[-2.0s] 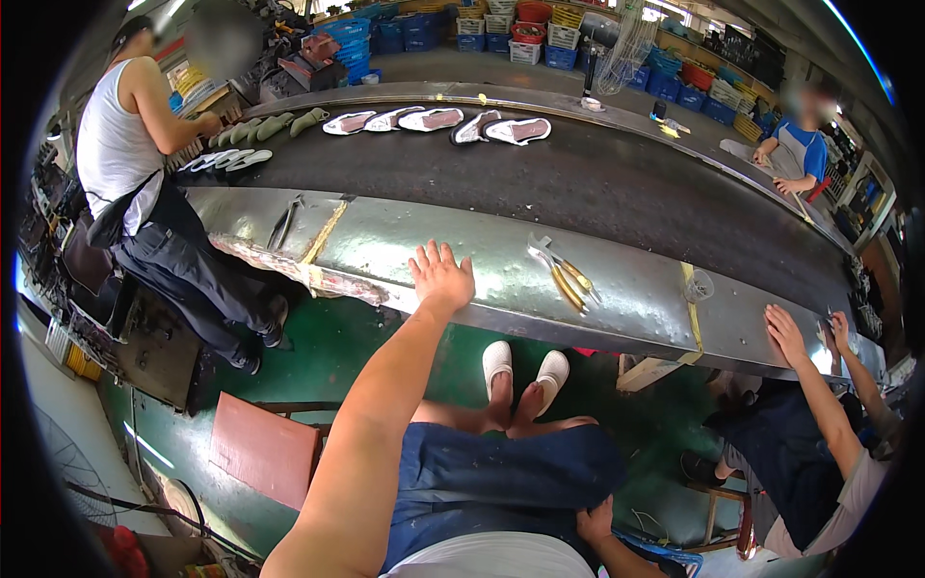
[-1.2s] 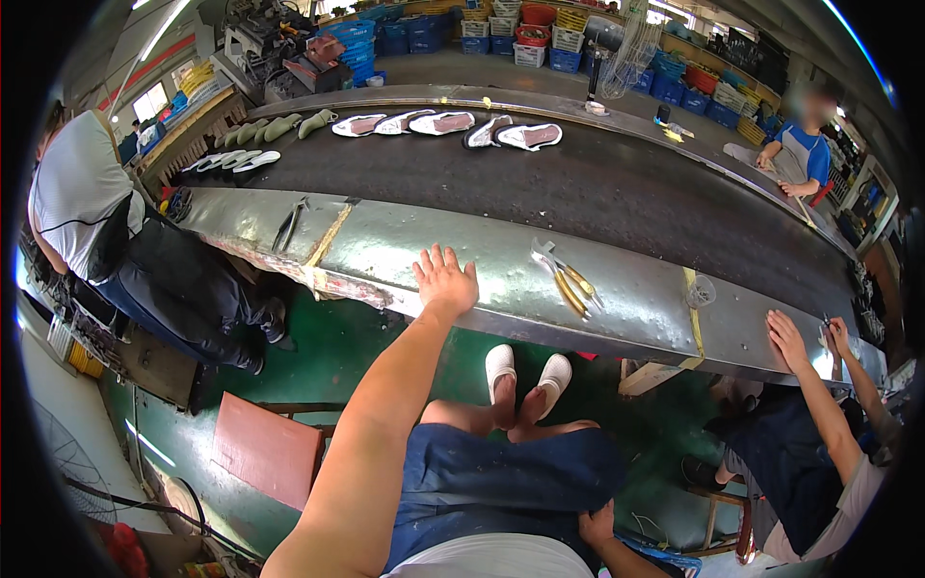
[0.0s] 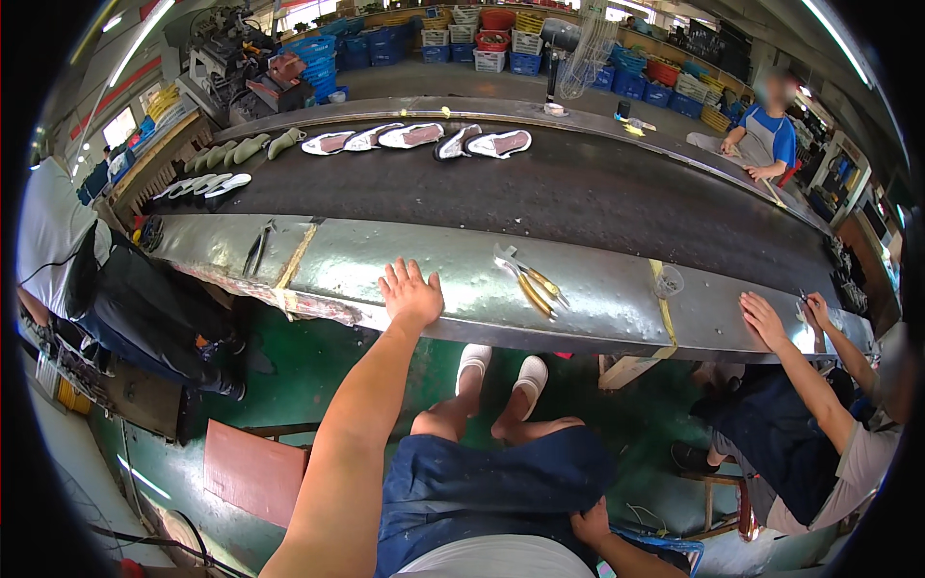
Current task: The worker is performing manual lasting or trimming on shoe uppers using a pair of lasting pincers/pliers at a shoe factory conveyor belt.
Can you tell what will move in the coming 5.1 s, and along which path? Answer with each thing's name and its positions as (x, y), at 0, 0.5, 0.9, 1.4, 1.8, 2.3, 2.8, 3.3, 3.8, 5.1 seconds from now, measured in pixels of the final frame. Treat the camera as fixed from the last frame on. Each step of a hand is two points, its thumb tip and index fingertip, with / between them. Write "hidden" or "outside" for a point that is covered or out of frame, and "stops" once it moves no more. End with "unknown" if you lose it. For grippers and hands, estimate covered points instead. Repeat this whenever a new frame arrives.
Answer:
yellow-handled lasting pliers: (530, 283) (530, 283) (516, 271) (513, 273) (510, 281) (496, 278) (483, 270) (483, 265) (494, 307) (567, 474)
black shoe upper on last: (412, 136) (412, 136) (412, 136) (412, 136) (412, 136) (428, 140) (409, 144) (413, 165) (391, 248) (492, 481)
black shoe upper on last: (371, 137) (371, 137) (371, 137) (371, 137) (371, 137) (380, 140) (390, 138) (387, 158) (357, 227) (358, 236)
left hand: (434, 275)/(409, 261) (432, 290)/(405, 271) (434, 295)/(406, 276) (406, 180)/(393, 185) (392, 147)/(378, 159) (403, 147)/(387, 144) (382, 154)/(367, 149) (396, 178)/(371, 177) (358, 271)/(336, 263) (472, 498)/(457, 460)
right hand: (570, 508)/(575, 487) (561, 459)/(574, 452) (511, 291)/(514, 257) (515, 298)/(510, 265) (516, 303)/(510, 270) (507, 297)/(499, 267) (493, 289)/(488, 265) (488, 290)/(485, 257) (501, 325)/(517, 315) (582, 469)/(557, 475)

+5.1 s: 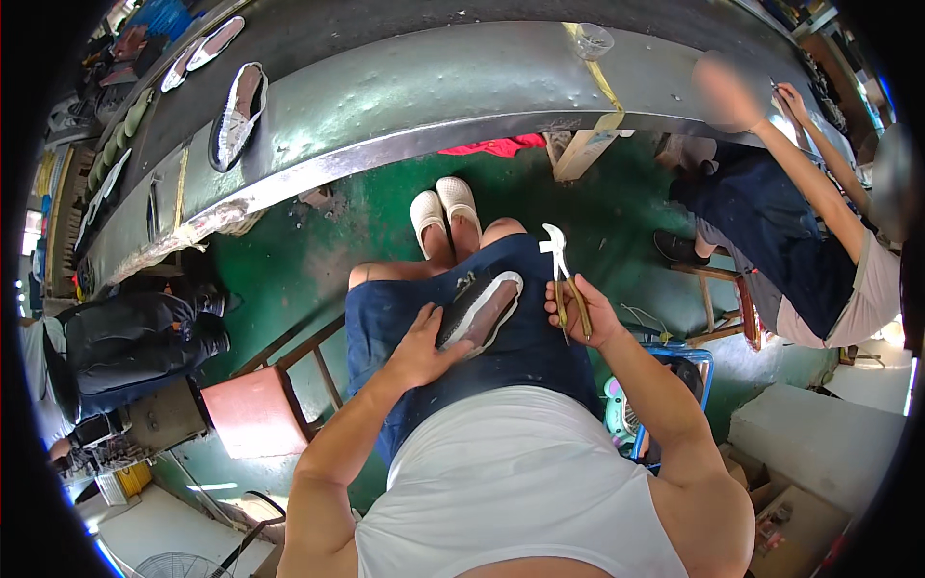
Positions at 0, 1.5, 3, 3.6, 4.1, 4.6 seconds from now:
yellow-handled lasting pliers: (562, 282) (473, 241) (449, 301) (429, 272) (443, 290) (462, 270)
black shoe upper on last: (481, 314) (435, 314) (426, 322) (428, 323) (425, 324) (385, 354)
left hand: (467, 341)/(437, 302) (429, 281)/(422, 251) (409, 283)/(406, 264) (415, 290)/(407, 261) (419, 293)/(403, 264) (430, 374)/(331, 327)
right hand: (577, 272)/(551, 286) (471, 282)/(475, 263) (466, 319)/(477, 309) (439, 293)/(454, 288) (451, 305)/(465, 303) (455, 306)/(457, 291)

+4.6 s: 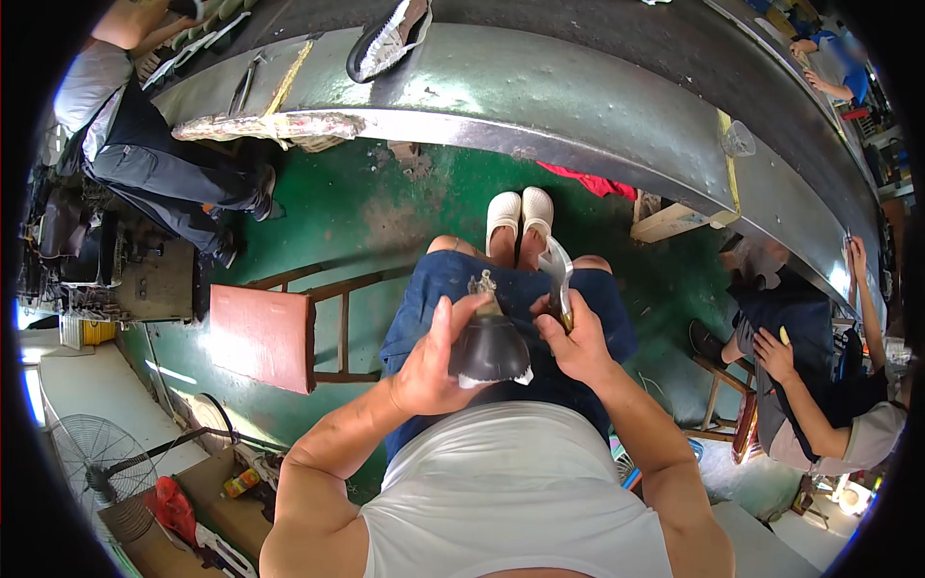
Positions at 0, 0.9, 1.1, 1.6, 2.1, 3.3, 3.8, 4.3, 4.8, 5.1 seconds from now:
yellow-handled lasting pliers: (559, 286) (535, 319) (536, 316) (579, 273) (580, 319) (564, 349) (549, 360) (570, 338) (577, 341) (578, 307)
black shoe upper on last: (488, 340) (503, 350) (506, 350) (522, 304) (538, 324) (552, 326) (541, 325) (549, 325) stops
left hand: (498, 372)/(443, 291) (518, 384)/(507, 315) (519, 376)/(510, 315) (525, 337)/(508, 270) (522, 313)/(527, 317) (527, 356)/(525, 313) (509, 317)/(513, 311) (525, 332)/(521, 307) (536, 348)/(545, 316) (539, 346)/(548, 313)
right hand: (540, 316)/(545, 303) (520, 340)/(515, 317) (521, 335)/(515, 319) (564, 288)/(558, 280) (556, 338)/(567, 328) (599, 368)/(593, 355) (564, 378)/(572, 369) (589, 359)/(596, 343) (600, 359)/(606, 351) (579, 327)/(593, 328)

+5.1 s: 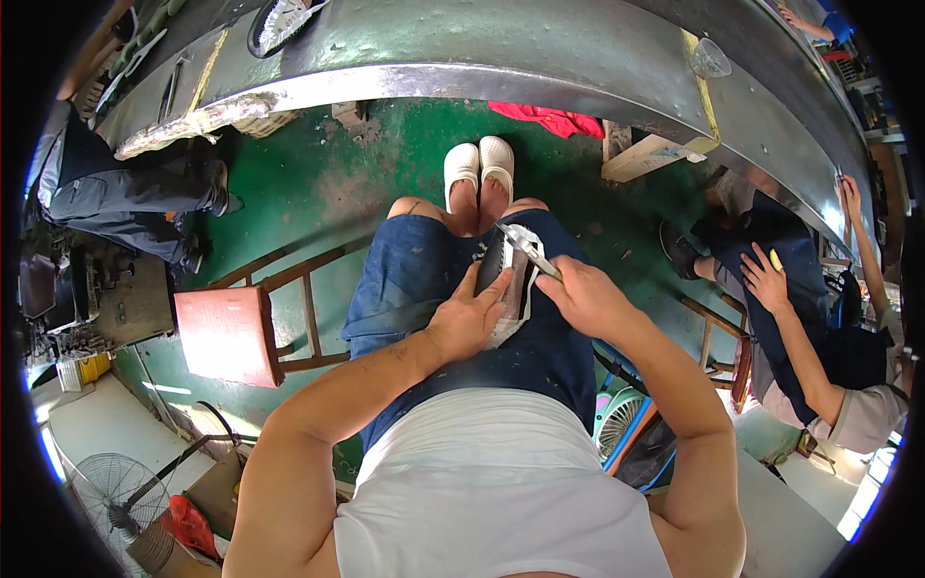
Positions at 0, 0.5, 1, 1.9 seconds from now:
yellow-handled lasting pliers: (539, 260) (551, 244) (521, 303) (620, 65)
black shoe upper on last: (509, 285) (504, 286) (507, 281) (440, 236)
left hand: (500, 307)/(507, 270) (489, 312)/(468, 275) (497, 324)/(477, 268) (430, 263)/(423, 225)
right hand: (541, 283)/(559, 282) (554, 269)/(571, 277) (529, 314)/(551, 320) (573, 369)/(568, 367)

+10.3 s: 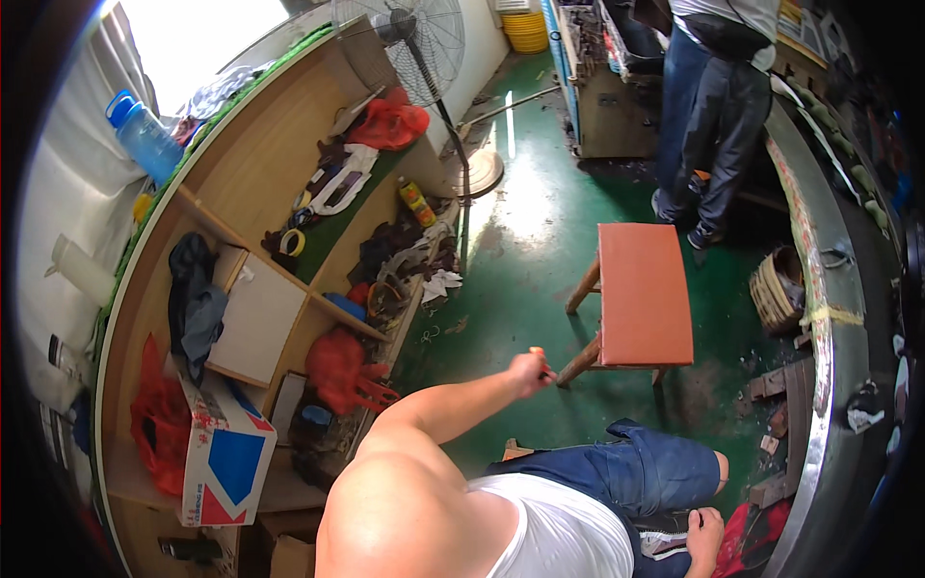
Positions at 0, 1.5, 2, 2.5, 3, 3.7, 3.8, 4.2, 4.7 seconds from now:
yellow-handled lasting pliers: hidden hidden outside hidden outside (644, 576) (648, 576) (653, 574) outside
black shoe upper on last: (665, 538) outside (706, 574) (659, 559) (662, 564) (657, 550) (656, 550) (659, 551) (661, 559)
left hand: (544, 358)/(547, 358) (637, 570)/(663, 553) outside/(725, 575) (659, 565)/(683, 553) (661, 555)/(661, 545) (659, 548)/(677, 530) (656, 547)/(677, 530) (658, 547)/(686, 535) (659, 554)/(679, 554)
right hand: (696, 515)/(700, 515) outside unknown

